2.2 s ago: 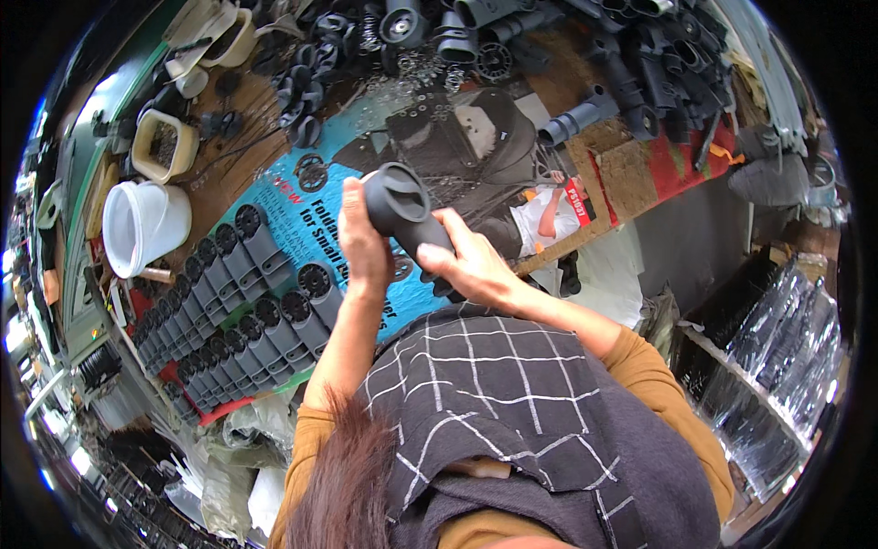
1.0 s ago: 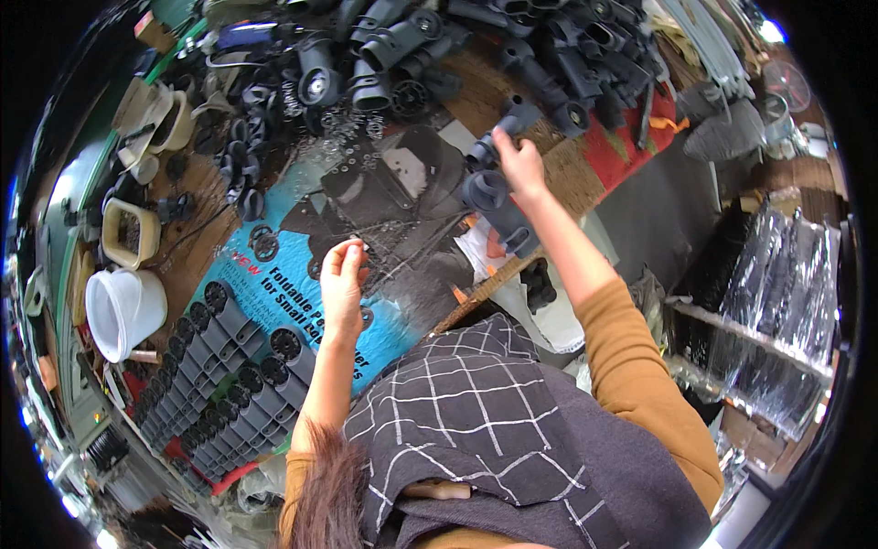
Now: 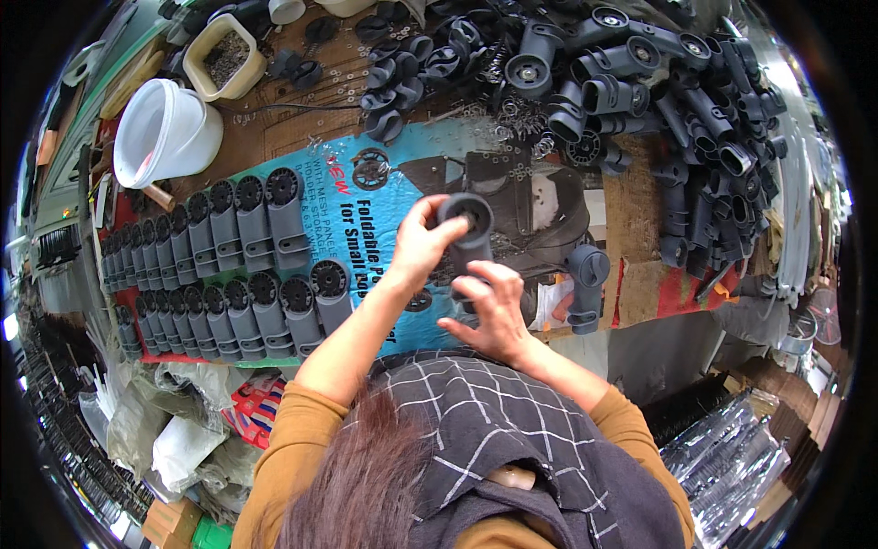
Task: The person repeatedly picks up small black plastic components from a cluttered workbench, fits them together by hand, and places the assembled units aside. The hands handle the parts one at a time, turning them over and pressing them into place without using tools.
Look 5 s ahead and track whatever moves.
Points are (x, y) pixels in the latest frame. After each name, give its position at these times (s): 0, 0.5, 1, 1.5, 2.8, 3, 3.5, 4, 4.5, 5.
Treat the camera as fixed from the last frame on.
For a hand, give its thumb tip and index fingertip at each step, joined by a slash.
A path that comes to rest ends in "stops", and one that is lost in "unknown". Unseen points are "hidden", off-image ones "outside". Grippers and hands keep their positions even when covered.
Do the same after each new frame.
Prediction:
dark gray plastic joint housing: (471, 250) (457, 294) (454, 298) (454, 298) (454, 298) (454, 298) (453, 300) (451, 306) (463, 291) (461, 297)
round black ridged cap: hidden (369, 122) (460, 217) (452, 286) (461, 265) (456, 264) (455, 266) (452, 276) (472, 251) (470, 260)
left hand: (466, 226)/(454, 206) (387, 135)/(372, 127) (443, 215)/(441, 210) (444, 263)/(437, 266) (451, 266)/(440, 254) (447, 271)/(434, 250) (445, 276)/(442, 247) (445, 293)/(442, 259) (442, 242)/(450, 225) (427, 225)/(464, 243)
right hand: (452, 314)/(458, 282) (450, 310)/(461, 275) (464, 246)/(479, 238) (459, 293)/(478, 289) (474, 266)/(488, 271) (469, 274)/(486, 270) (464, 272)/(472, 257) (457, 273)/(464, 263) (457, 315)/(458, 285) (472, 302)/(492, 275)

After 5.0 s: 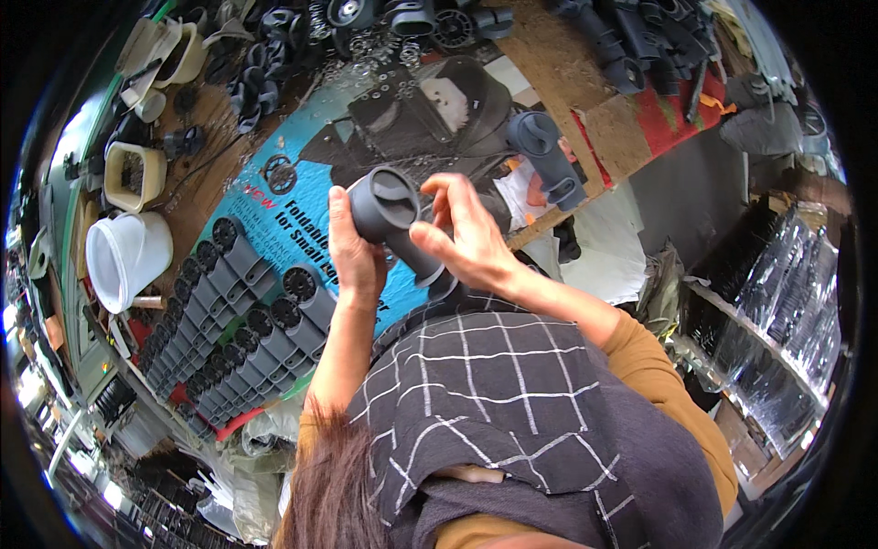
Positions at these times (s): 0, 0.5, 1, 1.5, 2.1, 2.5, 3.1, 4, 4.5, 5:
dark gray plastic joint housing: (547, 161) (547, 161) (545, 155) (551, 231) (573, 252) hidden hidden hidden hidden hidden
dark gray plastic joint housing: (403, 236) (423, 225) (435, 215) (509, 213) (564, 236) hidden hidden hidden hidden hidden
dark gray plastic joint housing: (610, 55) (610, 55) (610, 55) (610, 55) (610, 55) (596, 32) (377, 198) (427, 233) stops
round black ridged cap: (392, 198) (416, 190) (433, 161) (519, 162) hidden hidden hidden hidden hidden hidden
left hand: (330, 192)/(380, 186) (345, 174)/(392, 173) (452, 205)/(400, 158) (517, 203)/(485, 153) (454, 208)/(452, 191) (420, 216)/(414, 201) (361, 175)/(358, 155) (376, 193)/(376, 188) (402, 222)/(385, 210) (405, 218)/(390, 194)
right hand: (403, 236)/(422, 199) (418, 258)/(431, 197) (525, 160)/(561, 137) (565, 240)/(534, 215) (575, 256)/(591, 251) (603, 61)/(638, 64) (395, 117)/(413, 121) (400, 153)/(402, 159) (423, 199)/(437, 188) (426, 206)/(421, 187)

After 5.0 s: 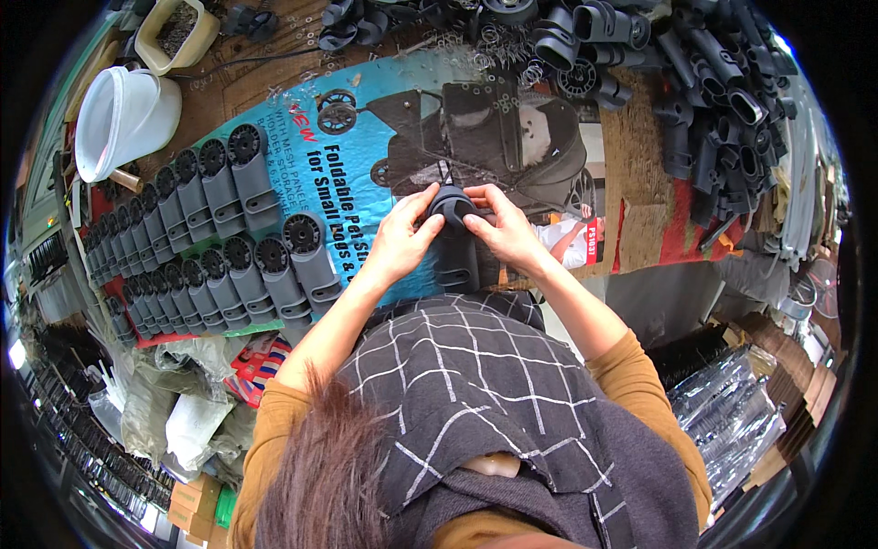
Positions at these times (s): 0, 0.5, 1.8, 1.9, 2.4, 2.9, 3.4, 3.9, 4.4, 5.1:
dark gray plastic joint housing: (456, 244) (455, 245) (446, 211) (444, 217) (462, 240) (480, 191) (562, 192) stops
dark gray plastic joint housing: (610, 23) (610, 23) (610, 23) (610, 23) (610, 23) (610, 23) (610, 23) (493, 168) (457, 223) (461, 230)
round black ridged cap: (451, 209) (451, 208) (449, 166) (446, 169) (463, 189) (486, 155) (569, 162) stops
round black ridged cap: hidden hidden hidden hidden hidden hidden hidden hidden (365, 54) (459, 188)
left hand: (439, 218)/(433, 186) (440, 219)/(433, 188) (407, 177)/(420, 142) (387, 161)/(422, 144) (392, 146)/(440, 155) (425, 106)/(482, 126) (412, 142)/(428, 144) (417, 118)/(413, 103) (347, 67)/(340, 51) (446, 194)/(425, 177)
right hand: (463, 217)/(464, 194) (460, 214)/(465, 197) (441, 246)/(435, 208) (436, 248)/(433, 210) (459, 196)/(484, 176) (460, 222)/(506, 154) (594, 54)/(619, 67) (491, 208)/(520, 155) (463, 211)/(486, 182) (475, 194)/(488, 190)

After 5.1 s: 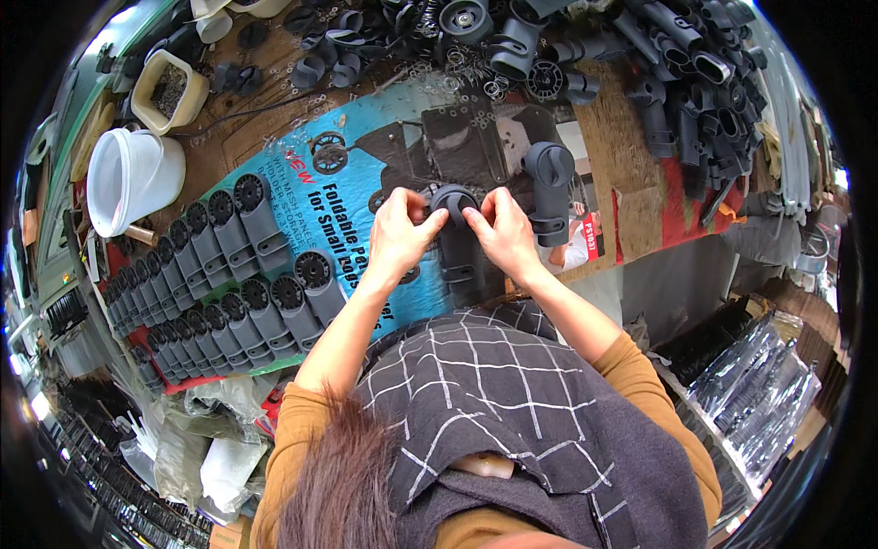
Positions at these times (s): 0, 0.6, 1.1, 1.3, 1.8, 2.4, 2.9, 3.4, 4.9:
dark gray plastic joint housing: (550, 195) (550, 195) (550, 195) (550, 195) (550, 195) (550, 195) (545, 184) (584, 299) hidden
dark gray plastic joint housing: (461, 247) (462, 254) (459, 225) (450, 230) (455, 250) (471, 243) (472, 241) (569, 266) hidden
dark gray plastic joint housing: (653, 119) (653, 119) (653, 119) (653, 119) (653, 119) (653, 119) (653, 119) hidden (436, 219)
round black ridged cap: (551, 165) (551, 165) (551, 165) (551, 165) (551, 165) (551, 165) (546, 158) (625, 280) hidden
round black ridged cap: (453, 207) (455, 218) (450, 191) (452, 186) (452, 205) (471, 205) (479, 179) (589, 231) hidden
left hand: (441, 215)/(420, 201) (448, 231)/(443, 198) (446, 204)/(422, 176) (406, 187)/(427, 167) (384, 176)/(437, 185) (411, 169)/(451, 177) (492, 227)/(456, 165) (553, 246)/(548, 198) (437, 190)/(430, 165)
right hand: (469, 210)/(481, 205) (466, 219)/(468, 202) (446, 251)/(469, 208) (447, 256)/(441, 217) (455, 249)/(472, 216) (456, 277)/(486, 222) (523, 193)/(567, 175) (589, 310)/(568, 282) (461, 172)/(471, 140)

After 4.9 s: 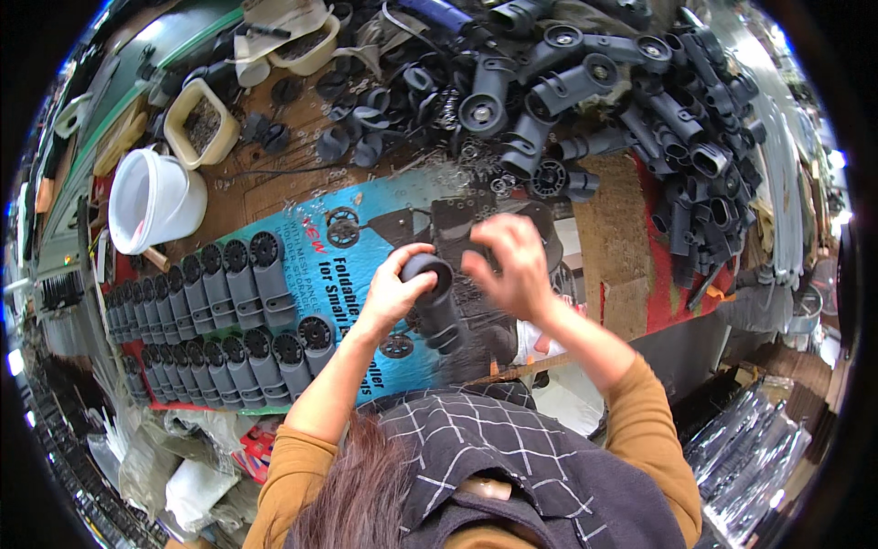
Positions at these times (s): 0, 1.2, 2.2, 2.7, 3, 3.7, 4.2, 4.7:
dark gray plastic joint housing: (434, 302) (432, 333) (432, 333) (440, 342) (439, 345) (439, 345) (430, 332) (434, 342)
round black ridged cap: hidden (457, 314) (441, 344) (438, 307) (437, 313) (435, 314) (432, 294) (439, 304)
left hand: (437, 277)/(434, 251) (417, 311)/(406, 294) (429, 346)/(430, 323) (429, 316)/(421, 285) (430, 321)/(426, 292) (437, 333)/(426, 297) (389, 287)/(412, 269) (392, 279)/(429, 282)
right hand: (461, 266)/(473, 238) (480, 308)/(478, 304) (452, 339)/(462, 341) (447, 315)/(453, 293) (447, 315)/(450, 299) (439, 313)/(448, 294) (421, 355)/(424, 324) (437, 332)/(459, 306)

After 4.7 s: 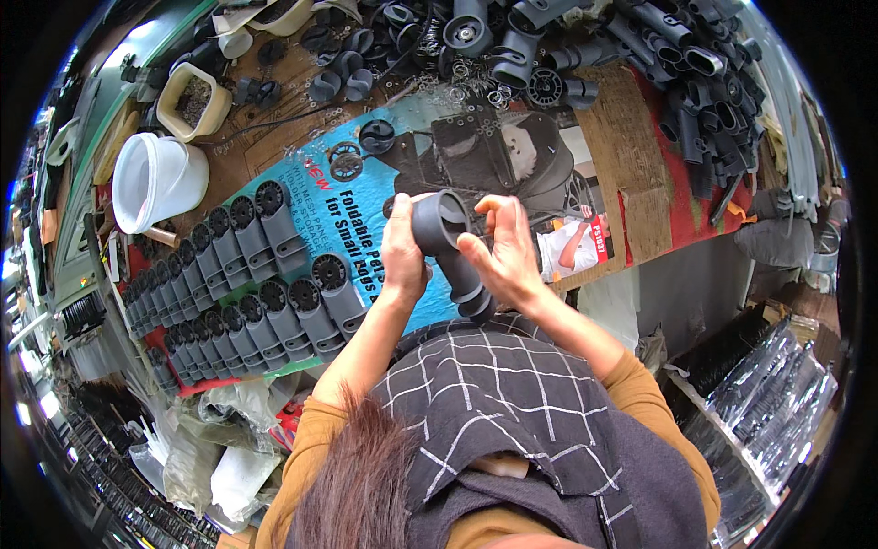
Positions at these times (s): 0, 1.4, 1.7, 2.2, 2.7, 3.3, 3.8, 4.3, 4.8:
dark gray plastic joint housing: (451, 258) (572, 212) stops
dark gray plastic joint housing: (516, 58) (517, 55) (532, 54) (475, 226) (476, 243) (477, 239) (477, 265) (478, 272) (475, 241)
round black ridged cap: (451, 220) hidden (571, 184) stops
round black ridged cap: (376, 136) (376, 136) (376, 136) (416, 165) (477, 233) (468, 201) (474, 233) (474, 242) (467, 211)
left hand: (399, 198)/(438, 199) (436, 194)/(439, 189) (398, 177)/(392, 167) (394, 172)/(396, 158) (458, 237)/(448, 221) (460, 207)/(451, 182) (464, 243)/(460, 217) (466, 256)/(464, 224) (471, 229)/(442, 198)
right hand: (452, 242)/(472, 217) (499, 84)/(551, 58) (518, 62)/(556, 49) (466, 251)/(491, 215) (478, 220)/(475, 216) (480, 201)/(482, 187) (485, 239)/(487, 218) (481, 241)/(484, 228) (464, 253)/(491, 210)

